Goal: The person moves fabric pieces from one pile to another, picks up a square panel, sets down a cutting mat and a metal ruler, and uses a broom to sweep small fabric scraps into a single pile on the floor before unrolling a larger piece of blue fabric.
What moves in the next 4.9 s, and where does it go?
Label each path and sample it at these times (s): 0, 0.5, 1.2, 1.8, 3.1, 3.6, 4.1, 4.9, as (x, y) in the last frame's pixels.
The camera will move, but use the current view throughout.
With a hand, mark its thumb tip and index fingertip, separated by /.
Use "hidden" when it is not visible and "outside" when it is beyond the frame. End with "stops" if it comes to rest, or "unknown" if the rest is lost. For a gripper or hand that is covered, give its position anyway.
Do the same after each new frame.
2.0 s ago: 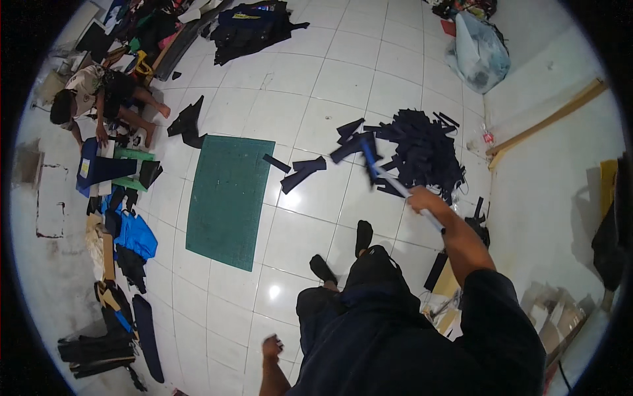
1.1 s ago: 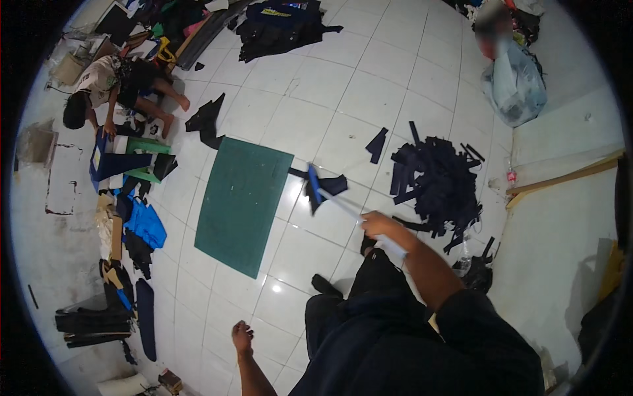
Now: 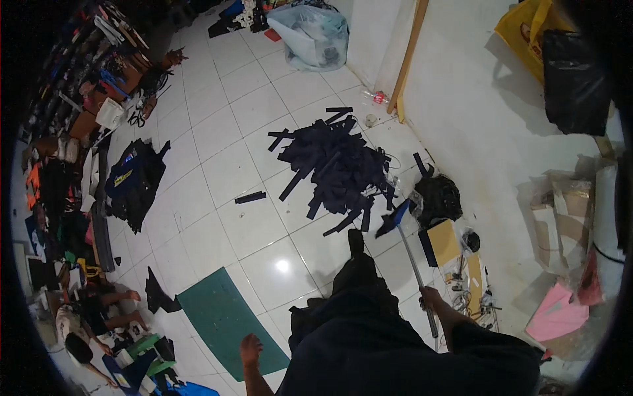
broom with blue head: (411, 258) (368, 171) (391, 196) (348, 209) (323, 95) (271, 175) (295, 111) (276, 179)
pile of dark fabric scraps: (336, 166) (326, 140) (309, 128) (293, 128) (292, 94) (297, 90) stops
left hand: (250, 334)/(253, 334) (285, 317)/(284, 316) (285, 318)/(287, 320) (265, 344)/(268, 346) (323, 281)/(324, 284) (330, 276)/(330, 280) (350, 317)/(352, 317) (351, 326)/(352, 326)
right hand: (419, 286)/(418, 290) (373, 181)/(372, 186) (417, 238)/(412, 244) (361, 228)/(365, 238) (342, 104)/(340, 99) (299, 166)/(294, 168) (309, 120)/(311, 118) (292, 176)/(293, 175)

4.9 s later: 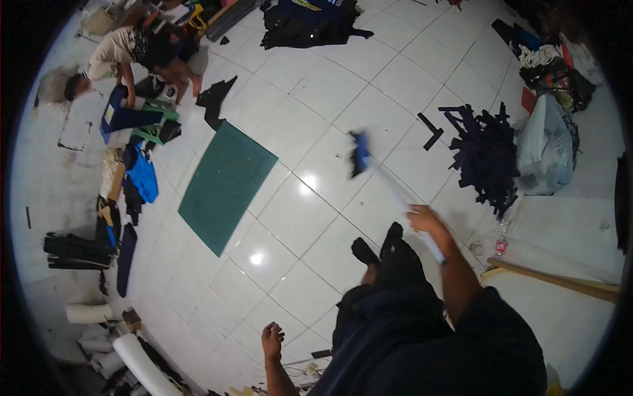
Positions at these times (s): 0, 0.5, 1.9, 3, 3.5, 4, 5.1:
broom with blue head: (397, 194) (401, 254) (537, 220) hidden hidden hidden hidden
left hand: (277, 323)/(277, 321) (272, 292)/(275, 291) (401, 290)/(395, 290) (377, 316)/(380, 317) (316, 314)/(323, 314) (269, 315)/(279, 313) (174, 323)/(178, 322)
right hand: (405, 214)/(406, 210) (424, 283)/(425, 274) (555, 242)/(561, 229) (450, 161)/(454, 162) (325, 168)/(330, 169) (158, 232)/(160, 228) (118, 269)/(120, 264)

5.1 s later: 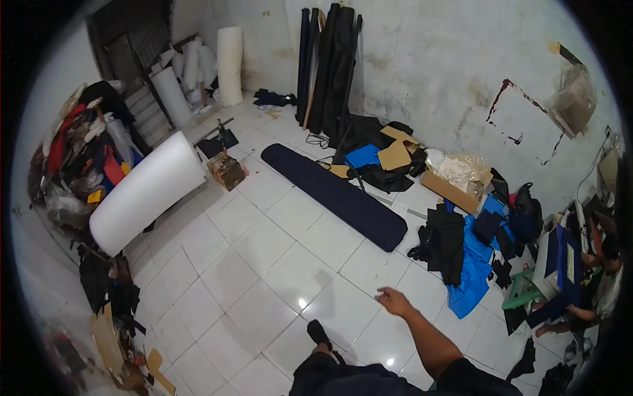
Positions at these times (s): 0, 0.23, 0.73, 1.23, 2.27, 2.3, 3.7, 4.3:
roll of navy blue fabric: (336, 195) (336, 195) (336, 195) (319, 189) (298, 181) (297, 181) (200, 252) (205, 246)
left hand: (280, 395)/outside (256, 319)/(255, 322) (355, 221)/(354, 217) (355, 208)/(354, 208) (298, 177)/(282, 179) (297, 179)/(283, 180) (196, 271)/(194, 274) (220, 320)/(222, 325)
right hand: (378, 298)/(382, 291) (387, 306)/(397, 303) (363, 227)/(370, 225) (351, 198)/(358, 203) (330, 206)/(336, 206) (329, 207)/(335, 206) (249, 234)/(249, 231) (245, 286)/(253, 287)

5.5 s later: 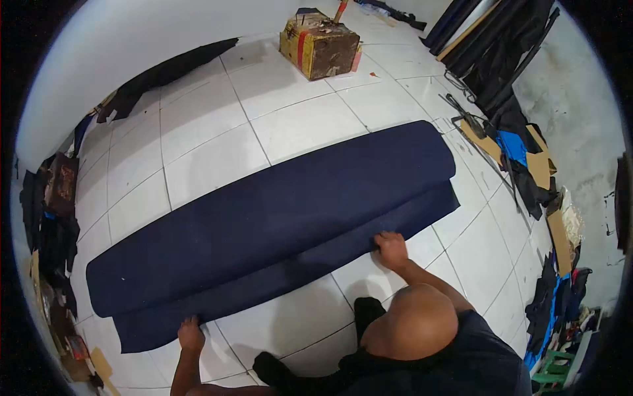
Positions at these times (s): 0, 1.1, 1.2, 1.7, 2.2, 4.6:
roll of navy blue fabric: (282, 223) (247, 305) (249, 302) (250, 203) (267, 230) (238, 296)
left hand: (195, 327)/(195, 318) (183, 353)/(196, 348) (167, 351)/(178, 346) (219, 308)/(204, 293) (219, 318)/(215, 319) (196, 344)/(211, 342)
right hand: (379, 248)/(379, 239) (432, 232)/(427, 235) (432, 215)/(425, 219) (357, 227)/(362, 212) (372, 250)/(378, 245) (396, 249)/(401, 244)

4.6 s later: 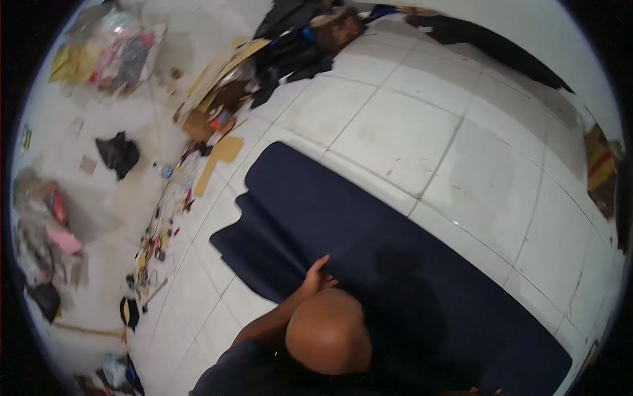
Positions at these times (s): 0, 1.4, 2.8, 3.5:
roll of navy blue fabric: (405, 272) (461, 211) (397, 191) (160, 319)
left hand: (327, 253)/(334, 261) (391, 173)/(387, 180) (244, 380)/(236, 383) (237, 373)/(230, 379)
right hand: (490, 376)/(495, 376) (552, 301)/(540, 301) (443, 176)/(443, 163) (153, 301)/(150, 293)

